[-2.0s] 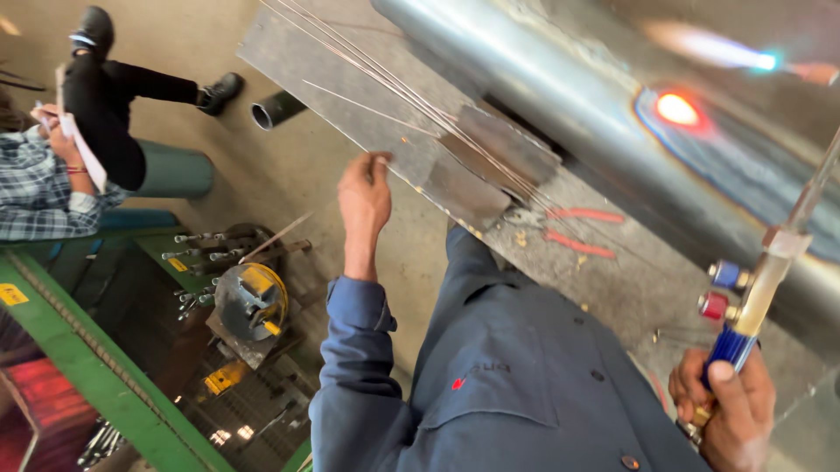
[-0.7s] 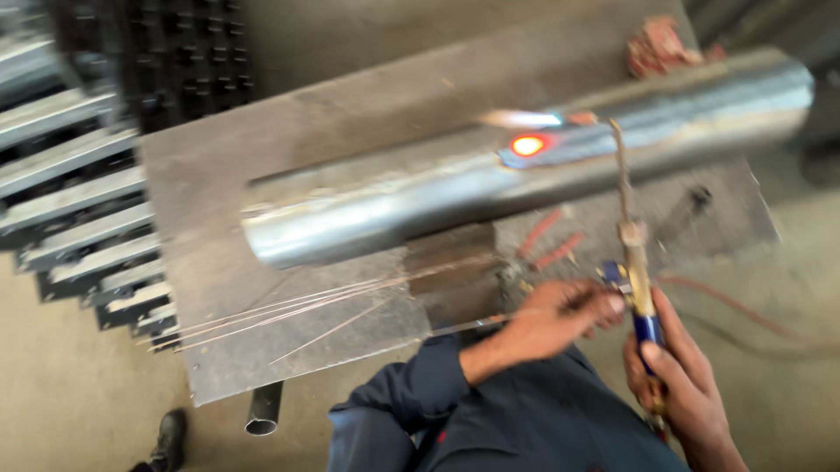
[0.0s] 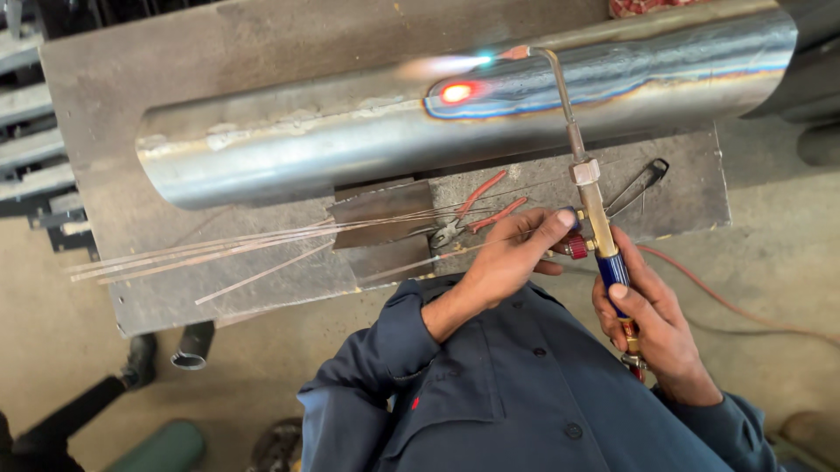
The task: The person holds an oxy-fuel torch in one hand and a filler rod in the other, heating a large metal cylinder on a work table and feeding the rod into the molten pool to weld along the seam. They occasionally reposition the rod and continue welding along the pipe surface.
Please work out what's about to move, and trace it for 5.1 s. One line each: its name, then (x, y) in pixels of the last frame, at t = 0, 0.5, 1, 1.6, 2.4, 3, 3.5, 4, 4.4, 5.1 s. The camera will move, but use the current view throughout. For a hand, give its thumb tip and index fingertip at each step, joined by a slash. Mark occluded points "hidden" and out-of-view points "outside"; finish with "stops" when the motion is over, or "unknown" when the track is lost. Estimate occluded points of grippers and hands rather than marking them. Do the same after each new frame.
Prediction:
oxy-fuel torch with blue handle: (595, 212) (602, 205) (565, 214) (561, 223) (559, 218) (560, 217) (558, 216) stops
thin copper-colored filler rod: (413, 265) (433, 261) (387, 212) (297, 260) (283, 207) (300, 216) stops
left hand: (566, 222)/(578, 233) (576, 215)/(586, 226) (530, 216)/(545, 233) (422, 227)/(449, 220) (337, 166)/(318, 169) (351, 182)/(337, 185) (353, 177)/(338, 186) stops
right hand: (617, 291)/(613, 229) (633, 284)/(622, 224) (583, 299)/(585, 243) (571, 306)/(582, 251) (572, 300)/(580, 249) (574, 298)/(582, 248) (573, 298)/(580, 246) stops

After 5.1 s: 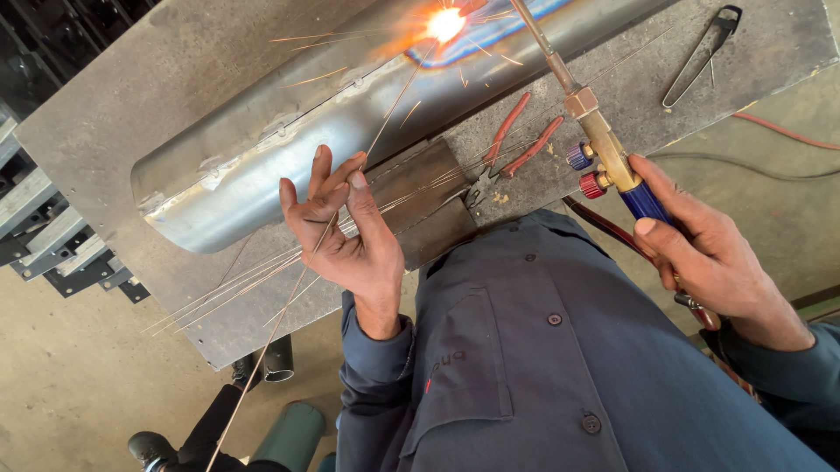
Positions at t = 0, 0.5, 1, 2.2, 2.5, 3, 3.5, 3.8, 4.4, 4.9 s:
oxy-fuel torch with blue handle: (600, 136) (597, 136) (595, 137) (590, 138) stops
thin copper-colored filler rod: (315, 250) (315, 248) (314, 248) (315, 247) (314, 246) (311, 245) (309, 248) (307, 251) (291, 273) (303, 266)
left hand: (355, 176)/(344, 193) (355, 174)/(345, 192) (354, 174)/(348, 191) (357, 170)/(351, 184) (356, 168)/(349, 180) (355, 167)/(349, 179) (352, 168)/(344, 180) (351, 168)/(345, 181) (332, 192)/(317, 210) (341, 189)/(336, 205)

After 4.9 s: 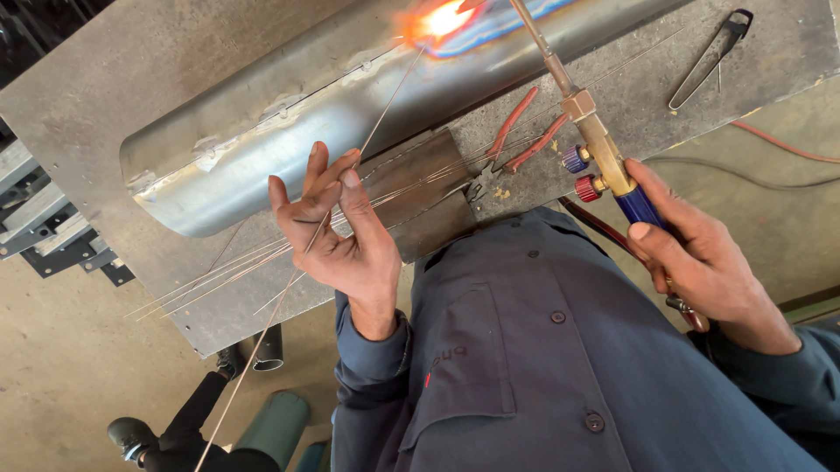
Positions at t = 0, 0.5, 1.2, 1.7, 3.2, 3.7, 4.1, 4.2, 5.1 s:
oxy-fuel torch with blue handle: (596, 138) (590, 138) (587, 137) (586, 138) (586, 139) (582, 138) stops
thin copper-colored filler rod: (306, 253) (303, 255) (301, 256) (301, 256) (288, 272) stops
left hand: (348, 175)/(342, 191) (346, 175)/(339, 192) (345, 173)/(339, 193) (343, 172)/(338, 195) (329, 194)/(319, 216) (329, 193)/(320, 212) (328, 192)/(320, 211) (329, 191)/(319, 210) (328, 191)/(327, 210)

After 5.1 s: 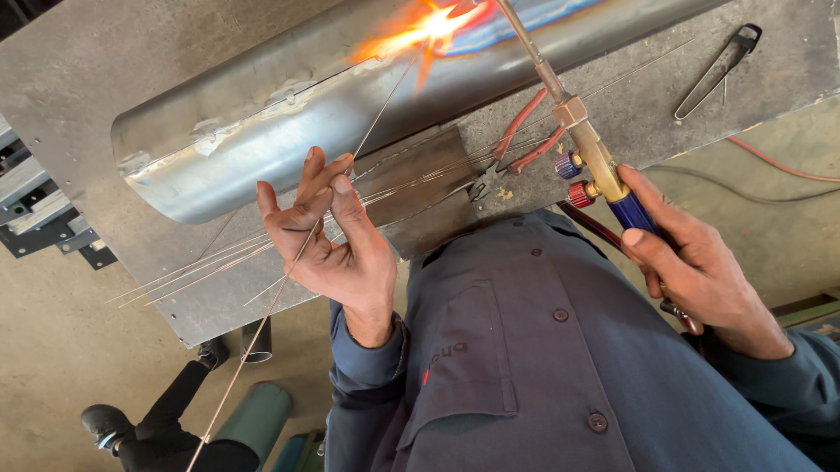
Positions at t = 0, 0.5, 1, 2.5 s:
left hand: (339, 180)/(337, 199) (333, 180)/(321, 198) (332, 190)/(317, 212) (331, 188)/(329, 203)

